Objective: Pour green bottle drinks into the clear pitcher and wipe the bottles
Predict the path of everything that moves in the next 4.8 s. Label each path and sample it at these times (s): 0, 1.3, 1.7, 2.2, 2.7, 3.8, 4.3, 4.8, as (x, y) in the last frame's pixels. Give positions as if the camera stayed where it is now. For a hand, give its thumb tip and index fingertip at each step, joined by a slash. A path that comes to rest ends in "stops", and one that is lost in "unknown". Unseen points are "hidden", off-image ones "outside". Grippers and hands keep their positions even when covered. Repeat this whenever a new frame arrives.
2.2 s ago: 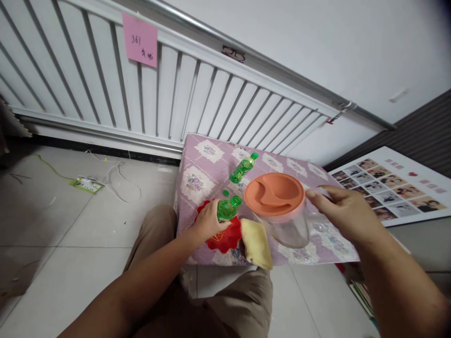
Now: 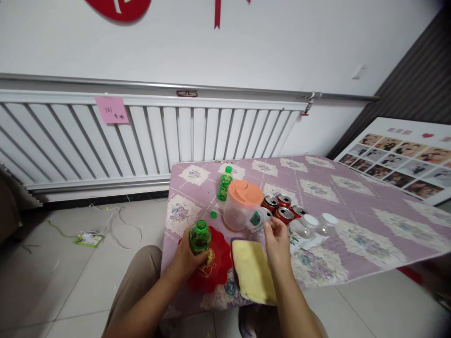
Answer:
green bottle cap: (214, 215) (213, 215) (202, 207) (176, 252) (195, 283) (205, 222) (204, 227) (202, 226)
left hand: (205, 250)/(197, 227) (213, 216)/(217, 210) (206, 210)/(207, 207) (179, 254)/(179, 246) (194, 289)/(195, 288) (201, 246)/(194, 221) (202, 245)/(196, 223) (202, 245)/(199, 225)
right hand: (264, 222)/(267, 218) (239, 245)/(237, 253) (239, 246)/(237, 253) (231, 253)/(227, 250) (193, 299)/(189, 278) (199, 227)/(190, 217) (197, 231)/(190, 218) (196, 230)/(195, 221)

